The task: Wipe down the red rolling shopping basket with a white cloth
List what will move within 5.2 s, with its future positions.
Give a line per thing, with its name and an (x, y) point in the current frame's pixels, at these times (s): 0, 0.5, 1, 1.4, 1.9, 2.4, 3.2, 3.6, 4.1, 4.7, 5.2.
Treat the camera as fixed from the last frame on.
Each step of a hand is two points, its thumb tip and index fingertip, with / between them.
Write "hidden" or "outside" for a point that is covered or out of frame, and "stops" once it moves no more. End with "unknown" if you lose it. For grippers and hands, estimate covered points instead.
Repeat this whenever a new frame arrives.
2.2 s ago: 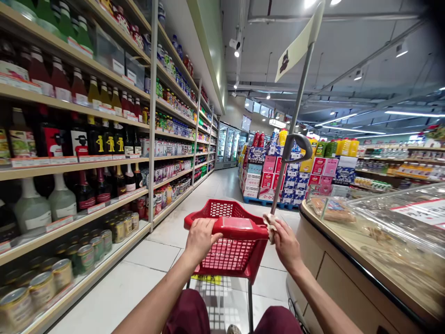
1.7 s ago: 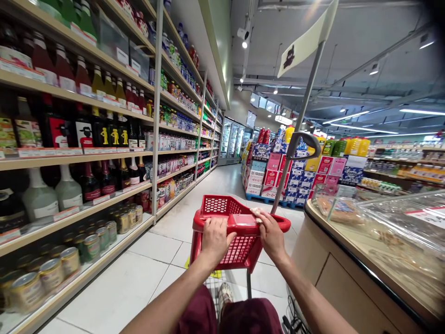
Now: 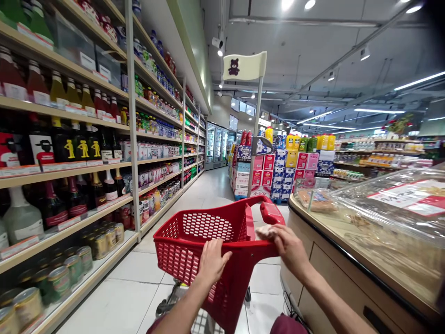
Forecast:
red rolling shopping basket: (212, 250) (214, 240) (217, 243) (220, 244) (220, 244) (221, 248) (225, 246) (225, 246) (224, 247) (223, 250) (222, 250)
white cloth: (264, 232) (250, 232) (262, 226) (248, 232) (244, 249) (249, 256) (256, 268) (285, 236) (283, 227) (250, 239) (255, 237)
left hand: (231, 250)/(226, 240) (233, 261)/(231, 238) (232, 264)/(231, 240) (241, 247)/(237, 231) (245, 249)/(252, 256) (212, 265)/(217, 242) (261, 281)/(261, 287) (241, 281)/(247, 261) (213, 272)/(222, 246) (208, 272)/(220, 247) (195, 282)/(206, 254)
right hand: (272, 235)/(264, 231) (258, 238)/(250, 230) (266, 231)/(259, 224) (258, 226)/(253, 221) (259, 258)/(251, 244) unknown

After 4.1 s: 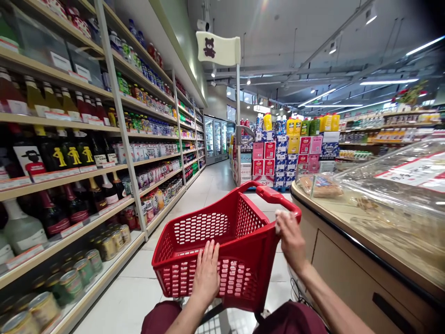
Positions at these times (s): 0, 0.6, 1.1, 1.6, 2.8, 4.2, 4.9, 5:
red rolling shopping basket: (219, 246) (217, 249) (216, 249) (214, 252) (218, 255) (219, 246) stops
white cloth: (280, 221) (245, 235) (251, 233) (216, 251) (189, 279) (260, 256) (268, 226) (259, 233)
left hand: (208, 272)/(218, 244) (204, 272)/(215, 246) (190, 283)/(200, 254) (160, 291)/(164, 261) (162, 302)/(166, 271) (230, 271)/(240, 244) (230, 272)/(237, 245) (230, 273)/(237, 246)
right hand: (281, 241)/(276, 227) (258, 236)/(245, 227) (250, 241)/(238, 231) (219, 252)/(210, 243) (189, 286)/(182, 277) (271, 256)/(261, 247) (285, 230)/(273, 219) (278, 233)/(265, 223)

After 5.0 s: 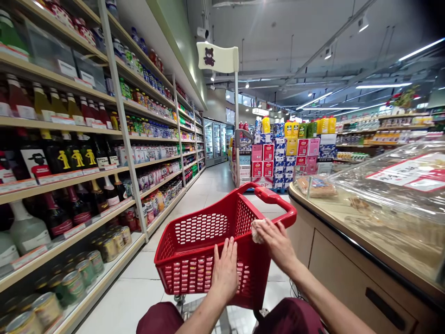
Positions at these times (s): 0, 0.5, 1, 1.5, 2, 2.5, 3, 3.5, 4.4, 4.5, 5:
white cloth: (257, 231) (268, 218) (235, 238) (229, 240) (215, 247) (177, 263) (193, 255) (226, 241) (281, 220) (269, 248) (268, 244)
left hand: (230, 270)/(236, 243) (223, 272)/(229, 246) (214, 274)/(217, 247) (197, 282)/(201, 252) (175, 290)/(178, 258) (157, 296)/(160, 266) (166, 290)/(168, 260) (198, 276)/(202, 248) (234, 266)/(241, 241) (235, 270)/(243, 244) (231, 273)/(240, 247)
right hand: (275, 231)/(262, 221) (267, 230)/(259, 220) (248, 239)/(238, 230) (236, 248)/(225, 237) (218, 255)/(209, 243) (183, 266)/(176, 257) (200, 261)/(191, 252) (240, 245)/(228, 235) (285, 242)/(277, 231) (280, 253)/(270, 244) (274, 253)/(264, 245)

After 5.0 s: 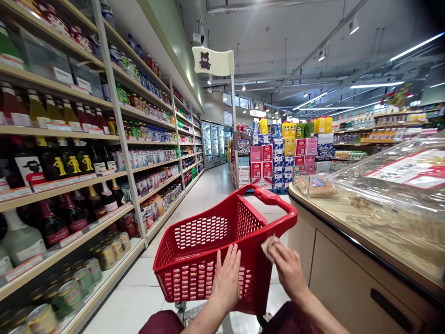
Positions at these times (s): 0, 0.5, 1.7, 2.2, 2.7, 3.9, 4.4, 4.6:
white cloth: (269, 246) (254, 242) (175, 266) (174, 293) (209, 264) (263, 230) (259, 224) (264, 221)
left hand: (233, 277)/(241, 250) (224, 275)/(232, 250) (158, 301)/(162, 271) (157, 303)/(159, 273) (188, 284)/(191, 256) (234, 267)/(239, 241) (234, 268)/(237, 242) (232, 271)/(234, 243)
right hand: (276, 255)/(266, 247) (258, 253)/(249, 243) (175, 291)/(169, 283) (172, 301)/(165, 296) (214, 276)/(206, 268) (267, 247)/(260, 243) (268, 229)/(258, 223) (274, 227)/(263, 220)

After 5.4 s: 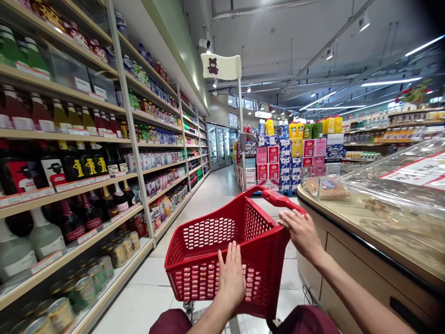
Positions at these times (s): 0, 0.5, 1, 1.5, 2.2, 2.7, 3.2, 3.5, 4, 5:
white cloth: (284, 217) (272, 222) (245, 240) (222, 251) (189, 268) (179, 265) (186, 264) (200, 253) (187, 255) (212, 256)
left hand: (239, 275)/(238, 246) (235, 278)/(236, 248) (227, 278)/(230, 250) (247, 256)/(248, 236) (189, 270)/(195, 256) (187, 266)/(191, 253) (191, 268)/(197, 255) (194, 259)/(197, 245) (181, 256)/(185, 246) (204, 261)/(210, 248)
right hand: (281, 229)/(271, 220) (277, 233)/(267, 223) (256, 247)/(243, 238) (238, 251)/(242, 230) (245, 254)/(242, 246) (245, 253)/(242, 245) (246, 253)/(242, 244) (247, 253)/(242, 245) (247, 254)/(243, 245) (264, 243)/(260, 233)

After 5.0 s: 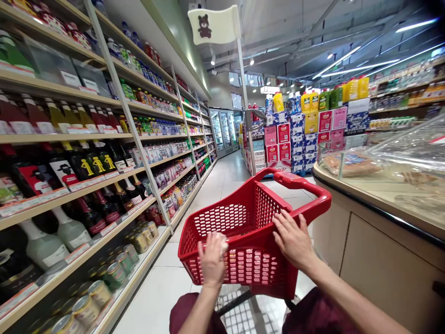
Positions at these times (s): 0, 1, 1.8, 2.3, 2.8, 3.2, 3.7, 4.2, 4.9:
white cloth: (222, 244) (262, 222) (263, 219) (278, 211) (319, 197) (296, 234) (285, 254) (298, 228) (290, 243)
left hand: (215, 249)/(220, 236) (262, 235)/(263, 220) (231, 255)/(229, 233) (231, 256)/(229, 233) (230, 256)/(229, 233) (254, 260)/(251, 236) (297, 274)/(306, 274) unknown
right hand: (277, 229)/(273, 218) (271, 240)/(260, 225) (275, 230)/(262, 225) (291, 218)/(277, 211) (321, 217)/(307, 205) (310, 247)/(295, 235) (282, 258)/(280, 240) (306, 235)/(296, 223) (299, 252)/(283, 245)

